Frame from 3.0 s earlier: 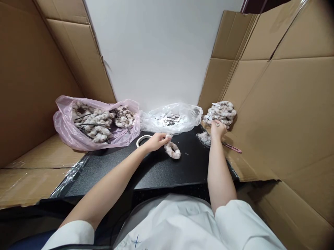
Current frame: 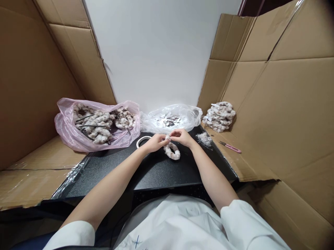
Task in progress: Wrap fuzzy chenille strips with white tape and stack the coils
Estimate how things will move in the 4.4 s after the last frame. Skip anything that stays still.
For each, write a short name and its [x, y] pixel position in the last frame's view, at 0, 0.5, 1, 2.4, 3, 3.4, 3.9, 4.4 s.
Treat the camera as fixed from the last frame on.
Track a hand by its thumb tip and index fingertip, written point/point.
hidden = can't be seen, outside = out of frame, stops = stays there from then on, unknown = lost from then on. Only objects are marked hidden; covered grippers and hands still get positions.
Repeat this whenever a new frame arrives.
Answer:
fuzzy white and brown chenille strip: [173, 151] [171, 150] [171, 149] [160, 127] [160, 127] [160, 127] [152, 139] [151, 141]
left hand: [170, 140]/[166, 145] [172, 139]/[166, 144] [171, 138]/[166, 144] [109, 117]/[110, 122] [107, 116]/[109, 122] [104, 118]/[107, 123] [100, 119]/[103, 124] [108, 117]/[105, 121]
right hand: [169, 140]/[169, 137] [172, 134]/[173, 133] [172, 134]/[172, 130] [200, 124]/[202, 128] [201, 126]/[203, 128] [202, 124]/[204, 124] [209, 124]/[207, 125] [189, 121]/[189, 124]

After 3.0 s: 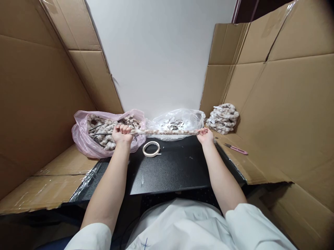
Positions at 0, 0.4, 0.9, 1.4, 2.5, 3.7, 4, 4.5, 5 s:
fuzzy white and brown chenille strip: [164, 132] [164, 132] [157, 144] [156, 146] [168, 146] [168, 146] [167, 146] [166, 146] [177, 144]
left hand: [116, 125]/[118, 130] [113, 126]/[116, 130] [110, 127]/[113, 131] [117, 125]/[115, 129] [162, 127]/[169, 128] [169, 139]/[169, 143] [168, 139]/[168, 142] [168, 139]/[168, 142] [150, 107]/[150, 119]
right hand: [205, 129]/[207, 131] [205, 126]/[207, 126] [212, 126]/[211, 128] [192, 125]/[192, 128] [164, 140]/[163, 140] [169, 138]/[168, 136] [170, 138]/[169, 135] [168, 139]/[168, 136] [151, 139]/[151, 133]

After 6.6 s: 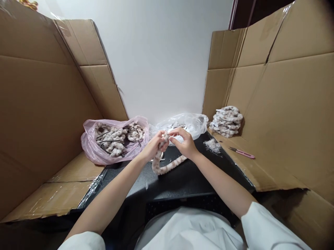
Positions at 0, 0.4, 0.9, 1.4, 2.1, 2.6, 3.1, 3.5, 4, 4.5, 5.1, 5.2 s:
fuzzy white and brown chenille strip: [161, 170] [161, 172] [160, 172] [147, 146] [157, 174] [164, 172] [165, 173] [166, 173] [168, 171] [166, 173] [164, 176] [165, 176]
small white tag: hidden hidden hidden hidden hidden hidden hidden [174, 133] [177, 120] [171, 152] stops
left hand: [166, 140]/[167, 138] [168, 143]/[167, 138] [168, 139]/[166, 136] [114, 122]/[115, 123] [167, 151]/[166, 157] [166, 146]/[165, 150] [165, 146]/[162, 145] [169, 148]/[168, 146] [170, 148]/[167, 145] [175, 152]/[172, 155] [171, 154]/[168, 153] [172, 151]/[167, 151]
right hand: [170, 138]/[169, 136] [168, 141]/[167, 139] [165, 144]/[166, 139] [181, 156]/[181, 158] [164, 155]/[162, 149] [175, 132]/[174, 131] [174, 139]/[174, 137] [173, 139]/[173, 138] [177, 123]/[176, 124] [174, 154]/[174, 155] stops

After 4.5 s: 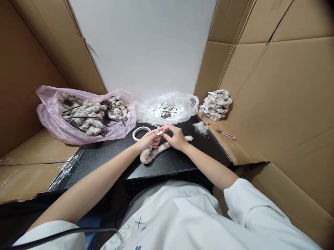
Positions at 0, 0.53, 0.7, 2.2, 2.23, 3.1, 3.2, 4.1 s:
right hand: [163, 135]/[163, 135] [163, 137]/[164, 137] [164, 136]/[165, 136] [162, 138]/[163, 137] [162, 137]/[163, 137] [167, 131]/[169, 130] [167, 131]/[169, 130] [162, 141]/[162, 140]

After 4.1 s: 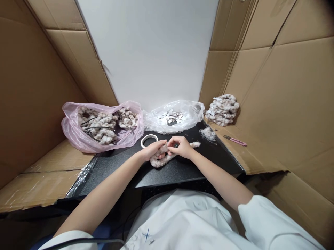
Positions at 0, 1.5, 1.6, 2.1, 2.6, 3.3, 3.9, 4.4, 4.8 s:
fuzzy white and brown chenille strip: [162, 162] [162, 163] [162, 163] [162, 164] [161, 167] [146, 177] [155, 162] [160, 161] [161, 160]
small white tag: hidden hidden hidden [171, 152] [174, 153] [140, 156] hidden hidden hidden
left hand: [169, 142]/[168, 148] [168, 140]/[163, 143] [169, 141]/[163, 143] [169, 143]/[166, 141] [167, 151]/[169, 156] [133, 152]/[138, 157] [150, 147]/[148, 149] [157, 138]/[146, 145] [159, 140]/[148, 146]
right hand: [169, 148]/[169, 147] [167, 148]/[166, 143] [168, 148]/[167, 144] [167, 145]/[169, 143] [167, 148]/[169, 147] [168, 149]/[168, 149] [156, 143]/[158, 144] [170, 136]/[172, 137] [177, 139]/[178, 141]

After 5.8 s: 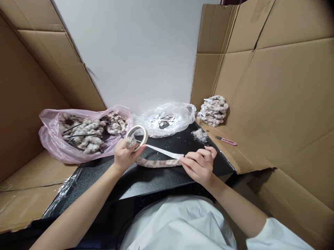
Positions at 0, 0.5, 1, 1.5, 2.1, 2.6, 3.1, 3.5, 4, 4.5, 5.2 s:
fuzzy white and brown chenille strip: [154, 164] [157, 164] [157, 163] [158, 165] [159, 166] [159, 167] [156, 166] [147, 156] [158, 151] [166, 158] [169, 164]
roll of white tape: [137, 138] [140, 140] [147, 145] [147, 147] [149, 145] [150, 146] [141, 146] [133, 146] [143, 144] [142, 145] [140, 146]
small white tag: hidden hidden hidden hidden hidden hidden hidden hidden hidden [162, 140] [169, 148]
piece of white tape: [163, 151] [166, 150] [167, 150] [167, 149] [161, 142] [162, 152] [169, 159] [186, 174] [175, 146] [186, 120] [177, 136]
left hand: [144, 146]/[138, 148] [147, 147]/[141, 151] [151, 150]/[145, 154] [150, 151]/[140, 158] [151, 150]/[140, 158] [152, 150]/[143, 158] [149, 145]/[138, 154] [139, 140]/[130, 150] [149, 148]/[142, 153] [157, 132]/[156, 139] [164, 142]/[163, 141]
right hand: [182, 158]/[180, 160] [183, 151]/[182, 149] [181, 152]/[181, 154] [183, 146]/[179, 141] [156, 152]/[155, 141] [159, 150]/[160, 146] [158, 147]/[160, 150] [168, 157]/[170, 159] [169, 136]/[174, 142] [176, 125]/[180, 115] [167, 142]/[174, 132]

